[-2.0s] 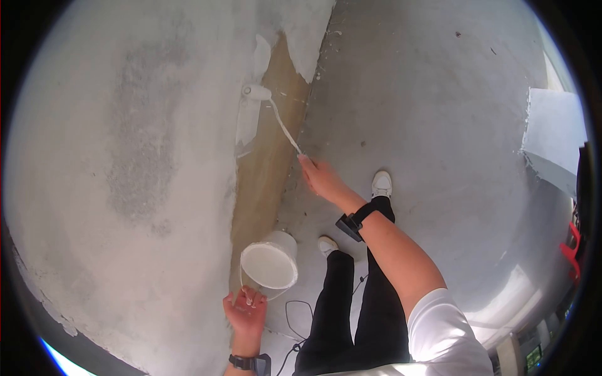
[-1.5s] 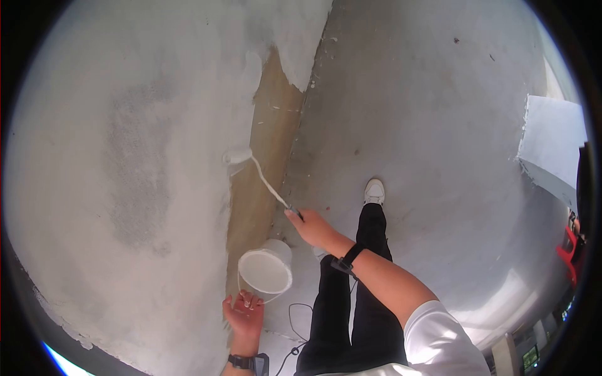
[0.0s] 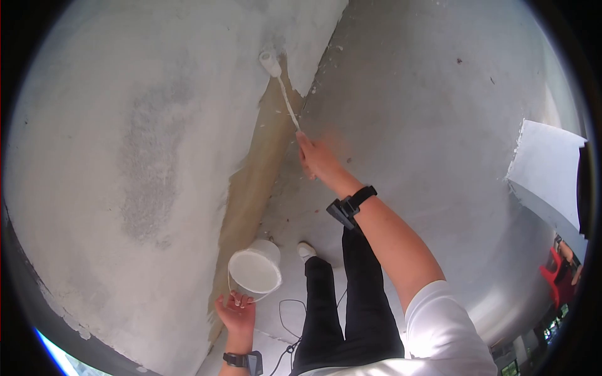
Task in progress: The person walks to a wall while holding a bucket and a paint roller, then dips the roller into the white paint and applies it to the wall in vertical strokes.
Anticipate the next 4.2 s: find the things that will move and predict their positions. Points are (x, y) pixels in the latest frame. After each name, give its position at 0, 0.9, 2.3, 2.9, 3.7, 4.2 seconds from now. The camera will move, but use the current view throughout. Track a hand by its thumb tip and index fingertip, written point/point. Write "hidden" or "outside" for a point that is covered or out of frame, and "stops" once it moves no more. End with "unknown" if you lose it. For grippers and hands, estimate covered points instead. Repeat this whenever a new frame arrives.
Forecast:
small paint roller: (287, 101) (280, 152) (253, 220) (253, 225) (264, 194) (262, 222)
white paint bucket: (255, 268) (272, 247) (249, 278) (249, 282) stops
right hand: (298, 135)/(306, 164) (303, 173)/(314, 192) (267, 237)/(277, 244) (264, 242)/(275, 250) (275, 218)/(287, 233) (273, 242)/(276, 252)

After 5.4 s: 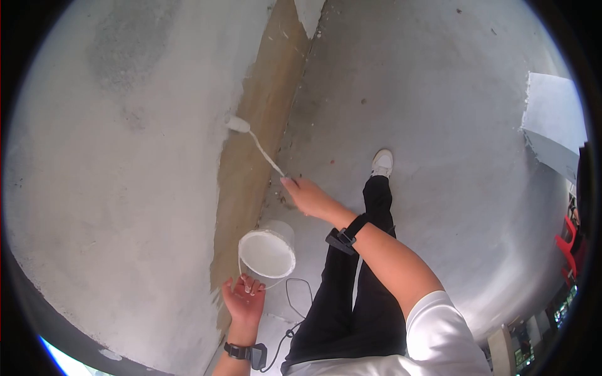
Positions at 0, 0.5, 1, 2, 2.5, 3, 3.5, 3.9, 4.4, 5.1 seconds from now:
small paint roller: (265, 155) (265, 130) (264, 108) (261, 114) (265, 141) (271, 37) (246, 181) (242, 114) (253, 59) (251, 62)
right hand: (284, 176)/(293, 194) (281, 159)/(290, 177) (283, 141)/(293, 153) (281, 145)/(288, 162) (287, 167)/(297, 182) (288, 71)/(297, 95) (270, 196)/(282, 201) (271, 134)/(286, 145) (266, 88)/(277, 108) (266, 91)/(278, 109)

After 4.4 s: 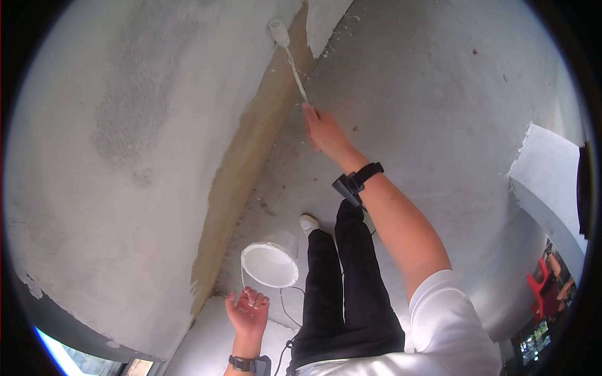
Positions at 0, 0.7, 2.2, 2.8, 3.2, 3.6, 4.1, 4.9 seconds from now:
small paint roller: (295, 72) (294, 76) (331, 120) (342, 150) (346, 133) (319, 95) (296, 137) (318, 100)
right hand: (304, 108)/(308, 130) (305, 113)/(310, 132) (333, 150)/(334, 172) (348, 187)/(350, 191) (350, 164)/(344, 181) (323, 128)/(322, 147) (306, 168)/(309, 183) (325, 136)/(326, 151)

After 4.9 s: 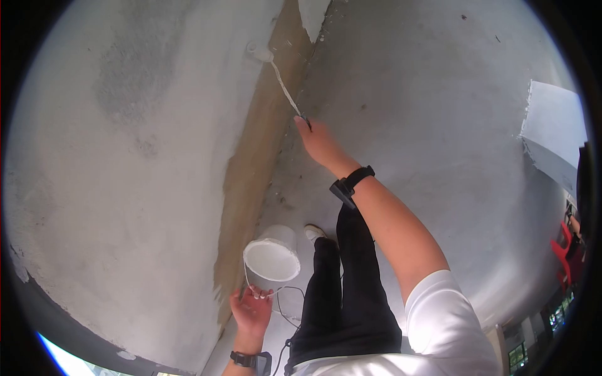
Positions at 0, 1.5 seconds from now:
small paint roller: (284, 89) (309, 83)
right hand: (297, 124)/(304, 139) (317, 120)/(321, 138)

